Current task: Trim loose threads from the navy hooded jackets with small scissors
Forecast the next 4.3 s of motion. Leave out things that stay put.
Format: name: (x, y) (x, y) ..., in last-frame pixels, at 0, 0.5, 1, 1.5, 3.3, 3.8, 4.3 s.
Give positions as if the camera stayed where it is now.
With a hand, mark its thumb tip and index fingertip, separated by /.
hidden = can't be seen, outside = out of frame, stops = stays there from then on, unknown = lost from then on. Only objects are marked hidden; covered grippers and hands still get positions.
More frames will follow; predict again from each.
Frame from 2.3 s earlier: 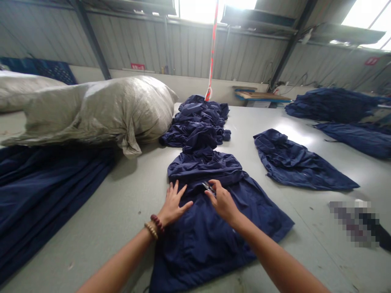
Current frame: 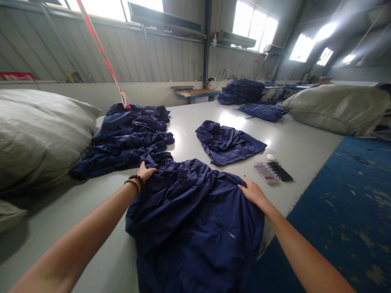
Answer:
navy hooded jacket: (195, 224) (224, 166) (234, 145) (238, 146) (225, 157) stops
right hand: (240, 185)/(237, 180) (252, 136)/(248, 133) (259, 131)/(265, 131) (238, 140)/(244, 135) unknown

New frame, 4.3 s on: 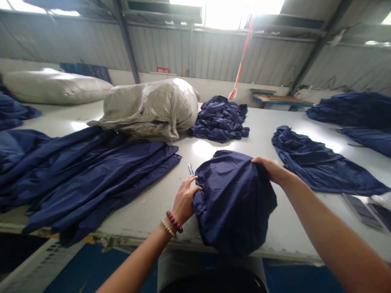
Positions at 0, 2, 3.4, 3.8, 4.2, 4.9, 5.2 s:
navy hooded jacket: (233, 201) (229, 186) (229, 178) (235, 177) (234, 173) (238, 173) (235, 186)
left hand: (200, 195)/(204, 190) (210, 168)/(207, 170) (210, 163)/(206, 168) (208, 192)/(205, 183) (201, 164)/(200, 169) (188, 163)/(188, 164) (194, 177)/(192, 180)
right hand: (251, 156)/(251, 163) (255, 174)/(256, 183) (261, 195)/(261, 188) (265, 192)/(263, 198) (272, 182)/(274, 180) (290, 168)/(287, 167) (279, 190)/(277, 191)

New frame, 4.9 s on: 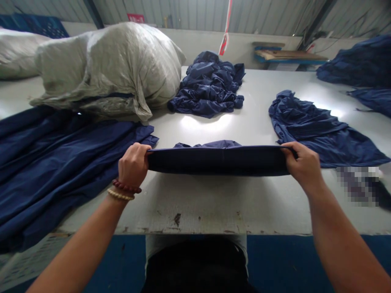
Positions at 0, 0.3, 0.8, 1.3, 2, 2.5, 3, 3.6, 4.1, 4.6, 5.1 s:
navy hooded jacket: (215, 159) (214, 172) (216, 176) (213, 161) (211, 155) (212, 160) (212, 162) (210, 157) (209, 163) (211, 165) (210, 171)
left hand: (150, 151)/(153, 151) (165, 166)/(163, 168) (167, 166)/(168, 167) (161, 147)/(165, 149) (160, 158)/(162, 147) (149, 157)/(155, 149) (148, 159)/(153, 150) (174, 156)/(171, 149) (143, 180)/(148, 177) (181, 170)/(183, 152) (185, 192)/(184, 183)
right hand: (281, 149)/(278, 146) (265, 173)/(264, 173) (269, 178)/(265, 179) (262, 152)/(257, 154) (268, 161)/(267, 164) unknown

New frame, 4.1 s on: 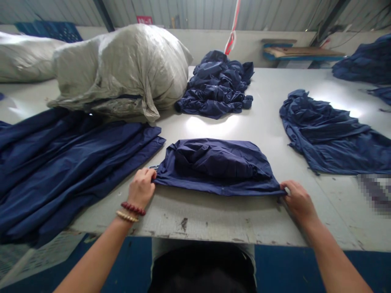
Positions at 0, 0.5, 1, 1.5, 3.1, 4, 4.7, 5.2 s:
navy hooded jacket: (217, 167) (219, 169) (218, 175) (219, 177) (222, 180) (223, 178) (221, 176) (220, 177)
left hand: (150, 183)/(155, 179) (189, 174)/(191, 155) (192, 197)/(191, 188) (192, 191)/(201, 188) (213, 183)/(212, 160) unknown
right hand: (282, 194)/(280, 191) (254, 178)/(258, 161) (253, 202)/(249, 207) (248, 206)/(242, 191) (236, 163)/(240, 143) (217, 156)/(213, 150) (201, 167)/(208, 156) (213, 163)/(210, 161)

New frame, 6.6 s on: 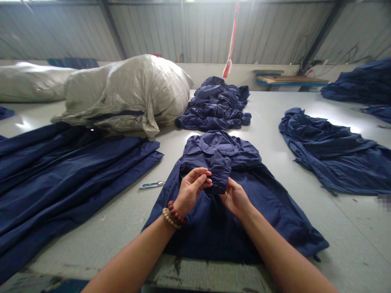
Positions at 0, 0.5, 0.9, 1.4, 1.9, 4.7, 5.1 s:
left hand: (206, 175)/(207, 171) (206, 175)/(208, 175) (210, 181)/(211, 176) (205, 184)/(209, 183) (205, 180)/(207, 176) (181, 174)/(181, 164) (223, 203)/(222, 185)
right hand: (222, 175)/(215, 174) (220, 178)/(219, 178) (229, 176)/(225, 176) (219, 179)/(218, 192) (222, 178)/(220, 188) (227, 174)/(227, 170) (229, 167)/(226, 158)

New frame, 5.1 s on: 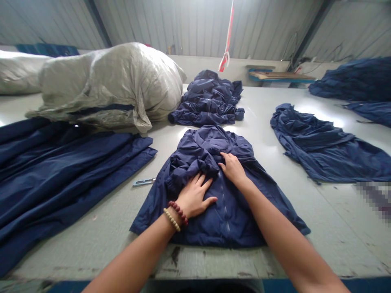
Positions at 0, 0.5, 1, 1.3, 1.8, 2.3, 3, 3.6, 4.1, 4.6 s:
left hand: (219, 197)/(218, 179) (200, 173)/(195, 165) (221, 202)/(224, 191) (213, 179)/(212, 185) (215, 185)/(210, 183) (205, 174)/(207, 175) (205, 180)/(220, 199) (202, 174)/(224, 181) (225, 192)/(222, 188) (226, 198)/(218, 190)
right hand: (224, 162)/(221, 154) (267, 157)/(263, 157) (250, 165)/(252, 157) (221, 197)/(231, 193) (224, 182)/(226, 181) (223, 181)/(221, 181) (239, 167)/(236, 190) (229, 172)/(223, 180) (229, 172)/(227, 175) (147, 187)/(149, 186)

